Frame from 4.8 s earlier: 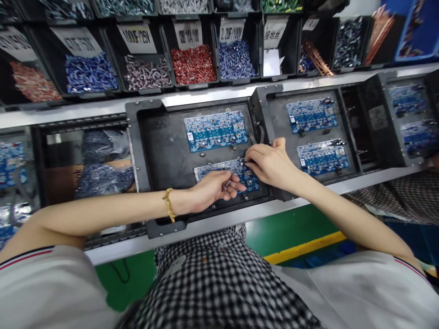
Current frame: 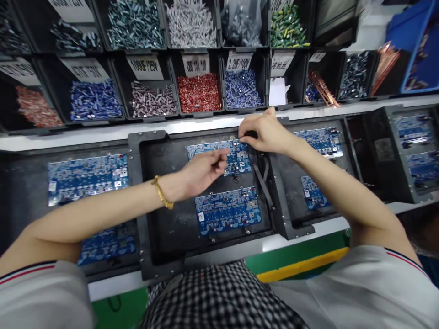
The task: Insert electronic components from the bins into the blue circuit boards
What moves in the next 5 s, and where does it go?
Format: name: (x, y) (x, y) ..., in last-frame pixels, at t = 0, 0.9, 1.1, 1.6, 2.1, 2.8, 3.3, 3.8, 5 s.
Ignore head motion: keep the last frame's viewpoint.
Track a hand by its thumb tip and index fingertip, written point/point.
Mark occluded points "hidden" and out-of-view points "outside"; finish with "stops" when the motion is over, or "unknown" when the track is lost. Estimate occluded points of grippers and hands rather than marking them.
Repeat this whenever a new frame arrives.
few small electrolytic capacitors: (225, 155) (230, 160) (231, 160) (244, 180) (246, 191) (242, 198) (247, 190) (245, 191) hidden
left hand: (220, 151)/(230, 149) (230, 156)/(236, 161) (229, 155)/(237, 163) (235, 181)/(244, 188) (237, 202)/(243, 205) (240, 199)/(245, 207) (243, 198)/(241, 213) (236, 193)/(239, 206) (95, 45)/(100, 49)
right hand: (244, 137)/(241, 140) (242, 137)/(238, 142) (242, 137)/(235, 140) (251, 180)/(249, 182) (252, 188)/(251, 190) (247, 200)/(247, 201) (254, 187)/(251, 189) (252, 187)/(250, 188) (242, 137)/(243, 140)

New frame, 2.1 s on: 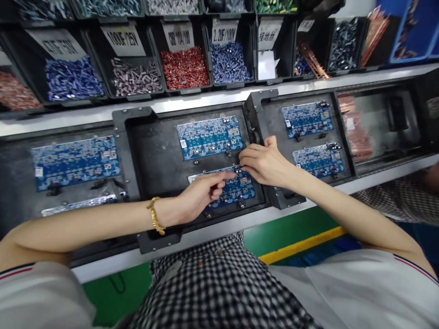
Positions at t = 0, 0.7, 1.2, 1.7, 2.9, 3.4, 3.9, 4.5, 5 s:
left hand: (228, 175)/(235, 179) (231, 173)/(236, 179) (233, 170)/(233, 184) (228, 167)/(231, 180) (66, 17)/(72, 24) unknown
right hand: (244, 164)/(243, 167) (238, 172)/(239, 174) (246, 162)/(243, 165) (244, 162)/(242, 165) (231, 113)/(233, 117) (232, 113)/(232, 119) (228, 112)/(231, 119) (224, 121)/(225, 124) (236, 121)/(235, 123)

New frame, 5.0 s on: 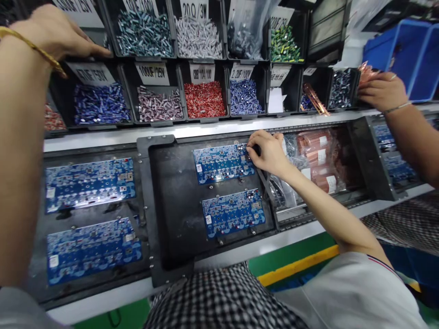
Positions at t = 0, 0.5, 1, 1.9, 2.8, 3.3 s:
dark cylindrical capacitor: hidden hidden (204, 186) (199, 195) (232, 216) (235, 216)
right hand: (250, 149)/(249, 150) (249, 149)/(248, 149) (206, 186)/(207, 184) (202, 173)/(203, 172) (261, 198)/(260, 197) (263, 198)/(261, 196)

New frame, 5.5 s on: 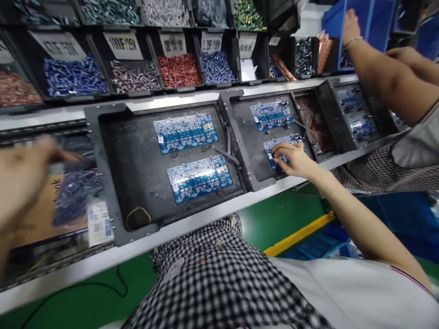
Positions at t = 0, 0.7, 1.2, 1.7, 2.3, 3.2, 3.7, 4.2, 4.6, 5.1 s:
black tray with two blue circuit boards: (271, 137) (284, 131) stops
black tray with two blue circuit boards and a rubber band: (171, 164) (177, 164) (199, 158) stops
small black capacitors: hidden hidden hidden (189, 130) (182, 136) (176, 129) (196, 154) (196, 154) hidden hidden
small gray resistor: hidden hidden hidden hidden hidden hidden hidden (174, 25) (212, 105) (233, 140)
right hand: (276, 159)/(275, 161) (221, 149)/(215, 142) (235, 141)/(222, 128) (189, 121)/(193, 129) (188, 114)/(190, 119) (179, 129)/(185, 134) (201, 159)/(202, 163) (199, 163)/(201, 165) (218, 117)/(213, 115) (235, 141)/(231, 144)

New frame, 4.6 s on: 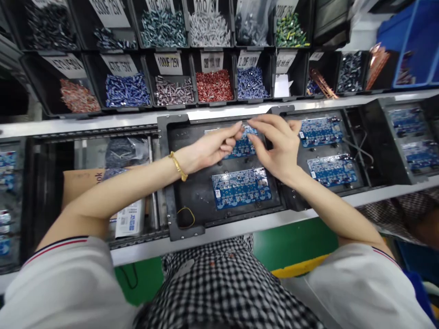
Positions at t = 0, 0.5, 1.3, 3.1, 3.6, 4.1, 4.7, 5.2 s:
small gray resistor: (244, 123) (263, 163) (257, 187) hidden hidden hidden hidden hidden
small blue capacitors: hidden hidden hidden hidden hidden hidden (213, 150) (224, 179)
left hand: (240, 119)/(241, 125) (268, 156)/(265, 173) (241, 174)/(249, 173) (233, 148)/(240, 158) (138, 79)/(138, 76) unknown
right hand: (249, 137)/(244, 134) (265, 165)/(260, 166) (263, 194)/(260, 196) (250, 170)/(248, 173) (239, 194)/(238, 197) (231, 204)/(230, 206) (234, 203)/(232, 207) (229, 190)/(231, 189)

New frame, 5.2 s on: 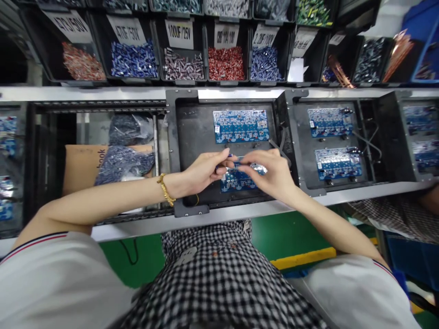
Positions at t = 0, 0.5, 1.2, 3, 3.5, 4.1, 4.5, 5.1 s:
small blue capacitors: (232, 159) (227, 156) (227, 137) hidden hidden hidden hidden hidden
dark teal capacitors: hidden hidden hidden hidden (120, 10) (234, 153) (234, 177) (234, 176)
left hand: (232, 150)/(236, 163) (226, 152)/(233, 155) (227, 137)/(233, 144) (135, 24)/(136, 49) (123, 4)/(150, 3) (236, 152)/(238, 163) (227, 155)/(234, 159) (225, 159)/(233, 163)
right hand: (237, 171)/(238, 171) (233, 132)/(229, 135) (233, 136)/(232, 138) (261, 131)/(260, 134) (260, 131)/(258, 135) (238, 155)/(236, 157) (237, 183)/(237, 185) (237, 182)/(238, 184)

